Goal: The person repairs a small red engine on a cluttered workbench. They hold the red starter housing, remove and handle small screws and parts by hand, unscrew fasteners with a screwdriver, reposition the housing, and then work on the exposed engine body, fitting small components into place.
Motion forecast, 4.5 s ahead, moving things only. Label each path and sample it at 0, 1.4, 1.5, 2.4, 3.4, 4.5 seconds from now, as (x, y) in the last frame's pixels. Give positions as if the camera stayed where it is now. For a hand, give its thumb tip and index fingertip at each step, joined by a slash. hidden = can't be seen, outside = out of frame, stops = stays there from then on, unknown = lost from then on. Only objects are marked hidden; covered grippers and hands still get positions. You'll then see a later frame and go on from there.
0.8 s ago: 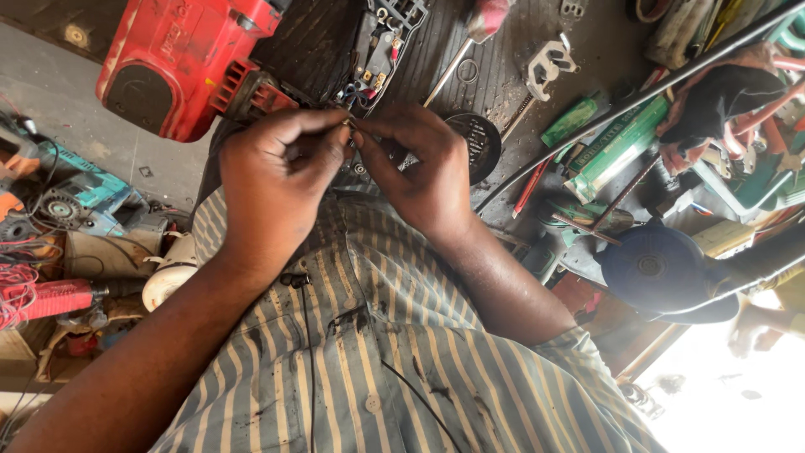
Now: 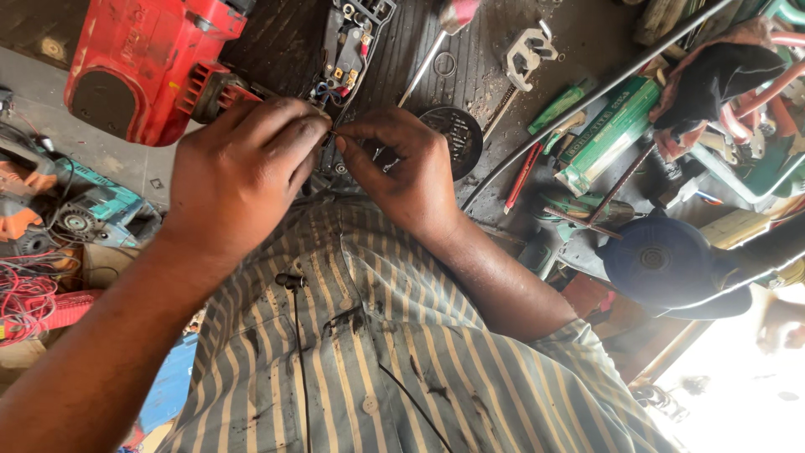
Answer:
small metal wire terminal: (332, 131) (308, 121) (309, 118) hidden (293, 103) (290, 103)
left hand: (313, 137)/(316, 120) (302, 120)/(299, 114) (300, 119)/(297, 111) (266, 104)/(297, 100) (264, 102)/(291, 93) (262, 96)/(282, 83)
right hand: (344, 145)/(344, 132) (311, 137)/(309, 102) (310, 133)/(305, 104) (306, 119)/(307, 106) (290, 116)/(295, 98) (287, 118)/(295, 102)

